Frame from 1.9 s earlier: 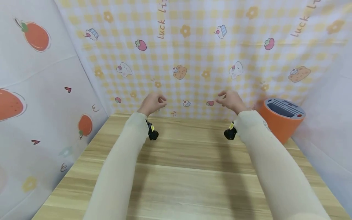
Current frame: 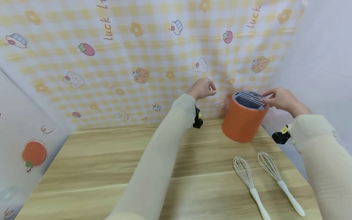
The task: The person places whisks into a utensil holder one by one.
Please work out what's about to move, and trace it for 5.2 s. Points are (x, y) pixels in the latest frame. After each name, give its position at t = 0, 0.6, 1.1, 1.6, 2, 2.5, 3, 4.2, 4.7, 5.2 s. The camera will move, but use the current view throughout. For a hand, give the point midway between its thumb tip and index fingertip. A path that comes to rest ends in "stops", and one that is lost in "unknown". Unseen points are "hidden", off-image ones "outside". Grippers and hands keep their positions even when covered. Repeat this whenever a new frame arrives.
orange utensil holder with gray top: (245, 116) (245, 116) (244, 111) (245, 110) (244, 111) (240, 112) (234, 114) (213, 118) (206, 121) (200, 123)
left hand: (214, 92) (229, 94) (235, 97) (236, 98) (235, 98) (232, 100) (226, 101) (207, 108) (200, 111) (192, 114)
right hand: (260, 99) (269, 106) (263, 108) (263, 107) (263, 107) (260, 108) (255, 109) (237, 110) (230, 112) (224, 114)

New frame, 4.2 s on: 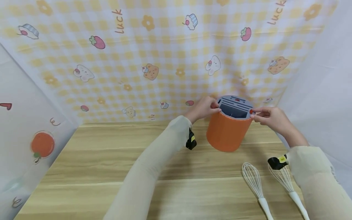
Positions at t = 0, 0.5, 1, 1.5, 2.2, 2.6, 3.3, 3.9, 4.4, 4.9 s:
orange utensil holder with gray top: (229, 123) (223, 125) (216, 127) (210, 129) (201, 132) (193, 134) (184, 140) (180, 144) (177, 151) (176, 156)
left hand: (219, 109) (212, 112) (203, 116) (196, 119) (187, 122) (178, 126) (166, 135) (164, 141) (160, 148) (158, 156)
right hand: (251, 114) (244, 115) (237, 117) (229, 119) (220, 120) (212, 123) (203, 127) (200, 131) (198, 136) (197, 143)

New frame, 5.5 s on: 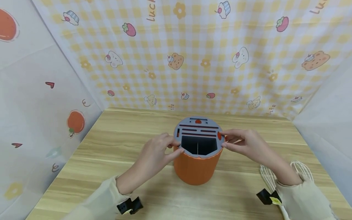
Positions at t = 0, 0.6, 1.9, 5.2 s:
right hand: (220, 140) (234, 141) (272, 169) unknown

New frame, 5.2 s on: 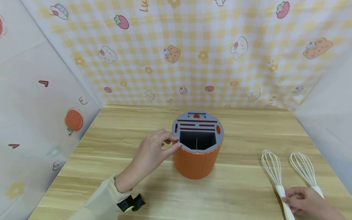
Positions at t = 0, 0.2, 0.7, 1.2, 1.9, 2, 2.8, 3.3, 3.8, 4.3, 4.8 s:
white whisk: hidden (277, 179) (276, 171) (271, 159) (261, 147) (258, 145) (247, 130) (243, 120) (234, 107) (225, 98) (217, 93)

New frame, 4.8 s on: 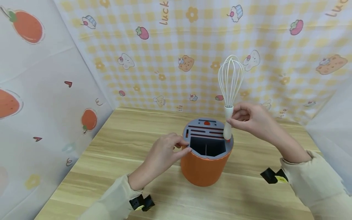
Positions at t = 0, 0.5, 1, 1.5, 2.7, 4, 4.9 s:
white whisk: (229, 101) (227, 104) (225, 110) (222, 114) (202, 138) (199, 147) (204, 147)
right hand: (228, 120) (219, 119) (213, 124) (210, 128) (202, 141) (203, 143) (225, 142)

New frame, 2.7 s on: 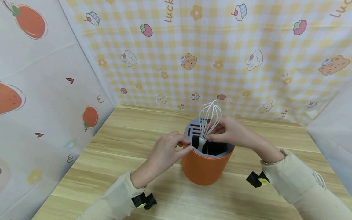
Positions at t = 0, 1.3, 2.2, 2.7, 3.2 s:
white whisk: (204, 135) (201, 144) (206, 144) stops
right hand: (204, 138) (205, 140) (227, 139) (245, 142) (264, 148)

